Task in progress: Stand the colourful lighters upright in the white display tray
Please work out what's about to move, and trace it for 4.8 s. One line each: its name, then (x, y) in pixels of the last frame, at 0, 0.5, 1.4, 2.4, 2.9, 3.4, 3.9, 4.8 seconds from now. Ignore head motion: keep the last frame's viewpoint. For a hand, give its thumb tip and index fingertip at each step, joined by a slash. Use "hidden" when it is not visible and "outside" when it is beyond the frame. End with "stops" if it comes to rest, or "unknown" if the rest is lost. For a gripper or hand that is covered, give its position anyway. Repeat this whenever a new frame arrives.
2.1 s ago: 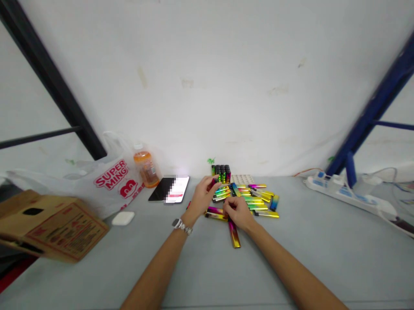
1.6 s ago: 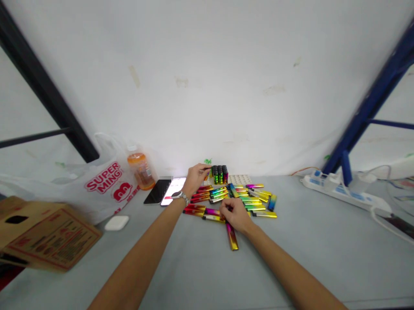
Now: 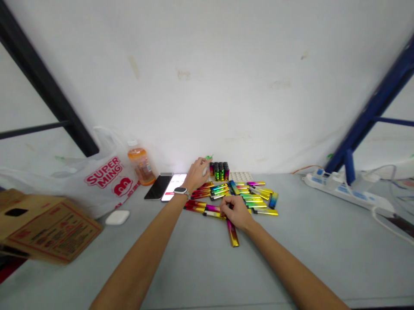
magenta and gold lighter: hidden (204, 184) (217, 193) (213, 198) (214, 198) (212, 198) (212, 197) (212, 193)
left hand: (207, 171)/(212, 162) (201, 187)/(202, 182) (216, 184)/(220, 187) (220, 192)/(218, 204) (222, 191)/(218, 204) (220, 192)/(217, 204) (217, 191)/(216, 202) (220, 190)/(217, 191)
right hand: (222, 206)/(223, 214) (221, 208)/(221, 216) (228, 195)/(228, 205) (225, 198)/(228, 207) stops

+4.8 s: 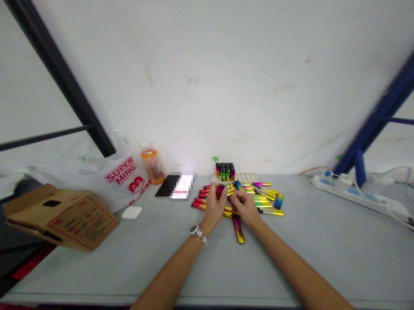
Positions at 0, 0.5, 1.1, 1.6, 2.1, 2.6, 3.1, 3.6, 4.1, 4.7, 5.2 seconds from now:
magenta and gold lighter: (219, 191) (216, 187) (217, 172) stops
left hand: (227, 188)/(224, 189) (222, 186)/(220, 176) (220, 166)/(220, 164) (221, 167)/(222, 164) (221, 167)/(220, 166) (220, 169)/(221, 167) (214, 172)/(220, 163) (211, 185)/(216, 185) (213, 186)/(215, 183) (218, 184)/(217, 183) (231, 196)/(222, 207)
right hand: (230, 198)/(232, 205) (231, 199)/(232, 206) (230, 200)/(232, 206) (230, 201)/(232, 207) (230, 202)/(231, 208) (229, 203)/(230, 209) (229, 201)/(230, 208) (225, 197)/(221, 194) (221, 192)/(221, 190) (227, 192)/(227, 198) (230, 190)/(232, 203)

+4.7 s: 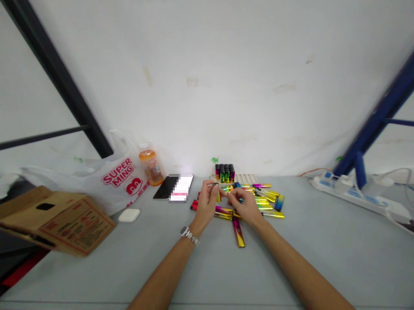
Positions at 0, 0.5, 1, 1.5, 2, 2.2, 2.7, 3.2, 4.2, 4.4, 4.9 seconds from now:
gold gradient lighter: (219, 193) (222, 201) (220, 201) (220, 201) (218, 200) (218, 200) (218, 200) (219, 197) (208, 183) (212, 177) (217, 174)
left hand: (218, 186)/(217, 184) (231, 198)/(222, 210) (228, 196)/(224, 207) (230, 196)/(224, 207) (226, 195)/(222, 206) (225, 195)/(221, 206) (226, 195)/(221, 206) (230, 195)/(225, 197) (214, 179)/(214, 173) (214, 172)/(217, 171) (218, 171)/(221, 170)

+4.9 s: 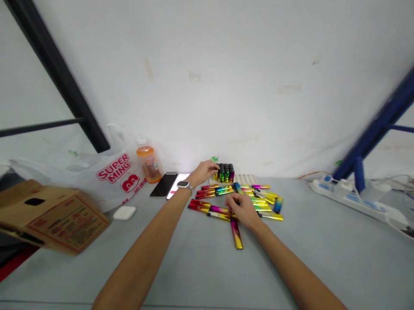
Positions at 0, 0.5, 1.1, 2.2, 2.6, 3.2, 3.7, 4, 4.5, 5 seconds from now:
left hand: (217, 171)/(221, 170) (218, 171)/(221, 170) (213, 175)/(220, 169) (222, 186)/(223, 185) (228, 189)/(227, 196) (230, 198)/(225, 205) (229, 195)/(224, 204) (229, 195)/(223, 206) (226, 194)/(223, 205) (227, 193)/(223, 203)

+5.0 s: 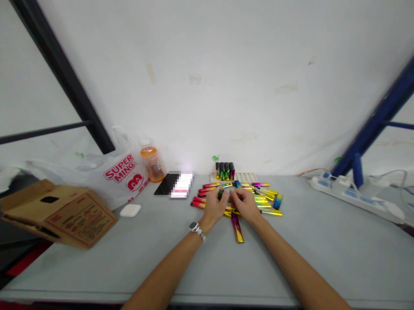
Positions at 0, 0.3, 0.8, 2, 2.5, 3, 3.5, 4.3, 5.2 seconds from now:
green and gold lighter: (221, 194) (222, 192) (219, 188) (218, 171) stops
blue and gold lighter: hidden hidden hidden (223, 186) (223, 186) (223, 186) (220, 186) (222, 192) (218, 194)
left hand: (227, 190)/(224, 200) (231, 190)/(228, 188) (227, 190)/(224, 175) (218, 170)/(220, 168) (219, 172)/(223, 170) (210, 182)/(217, 170) (207, 189)/(212, 187) (222, 187)/(220, 186) (223, 190)/(222, 199)
right hand: (230, 191)/(233, 203) (230, 191)/(234, 203) (230, 190)/(230, 202) (228, 192)/(229, 203) (228, 192)/(229, 203) (228, 191)/(225, 194) (226, 191)/(221, 188) (226, 196)/(226, 188) (225, 203)/(223, 188)

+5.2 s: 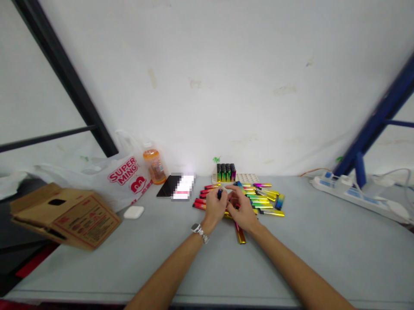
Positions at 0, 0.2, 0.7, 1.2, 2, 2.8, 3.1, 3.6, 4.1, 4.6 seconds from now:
blue and gold lighter: (220, 195) (220, 195) (219, 195) (218, 195) (220, 195) (216, 194) (212, 178) (214, 170) stops
left hand: (224, 191)/(224, 199) (223, 191)/(224, 199) (226, 189)/(224, 199) (223, 189)/(223, 199) (228, 190)/(223, 191) (218, 187)/(221, 184) (213, 172)/(213, 170) (214, 166)/(217, 165) (214, 167)/(218, 165) (211, 170)/(217, 166)
right hand: (226, 204)/(225, 189) (226, 204)/(224, 189) (226, 202)/(224, 191) (225, 203)/(223, 197) (226, 201)/(225, 199) (226, 200)/(224, 198) (223, 202)/(221, 202) (223, 203)/(221, 205) (223, 203)/(221, 205) (225, 202)/(222, 201)

